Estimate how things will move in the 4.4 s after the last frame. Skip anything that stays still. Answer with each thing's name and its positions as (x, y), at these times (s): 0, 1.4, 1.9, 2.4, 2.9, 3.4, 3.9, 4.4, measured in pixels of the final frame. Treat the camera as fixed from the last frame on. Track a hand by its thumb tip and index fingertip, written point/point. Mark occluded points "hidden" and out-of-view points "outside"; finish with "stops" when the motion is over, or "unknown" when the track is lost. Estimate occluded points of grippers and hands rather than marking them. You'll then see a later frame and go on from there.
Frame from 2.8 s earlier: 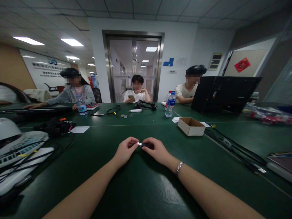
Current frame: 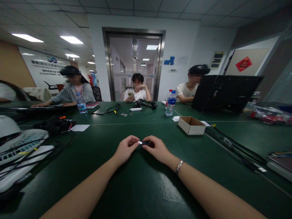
left hand: (139, 144)/(140, 142) (139, 142)/(139, 144) (140, 145)/(138, 139) (140, 144)/(140, 142) (140, 144)/(140, 142) (139, 140)/(136, 151) (139, 142)/(137, 153) (139, 142)/(137, 149)

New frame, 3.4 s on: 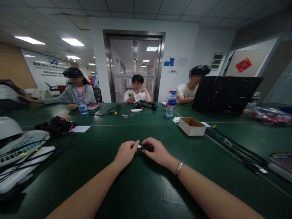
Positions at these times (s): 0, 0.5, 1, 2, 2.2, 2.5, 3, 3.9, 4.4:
left hand: (140, 142)/(137, 152) (140, 144)/(137, 154) (140, 143)/(138, 150) (140, 142)/(137, 152) (139, 142)/(137, 151) (141, 146)/(141, 143) (140, 142)/(138, 152) stops

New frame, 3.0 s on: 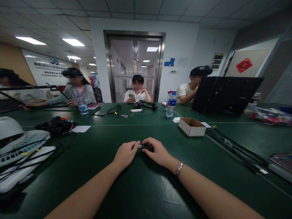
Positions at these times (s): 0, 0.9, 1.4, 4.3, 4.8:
right hand: (144, 150)/(142, 146) (145, 149)/(143, 144) (145, 149)/(143, 144) (238, 162)/(238, 164) unknown

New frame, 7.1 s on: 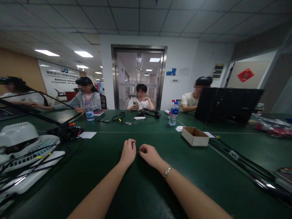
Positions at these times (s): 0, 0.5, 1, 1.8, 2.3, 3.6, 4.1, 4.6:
left hand: (134, 144)/(136, 143) (139, 138)/(140, 137) (142, 140)/(141, 139) stops
right hand: (141, 153)/(139, 153) (139, 149)/(137, 148) (145, 148)/(145, 144) stops

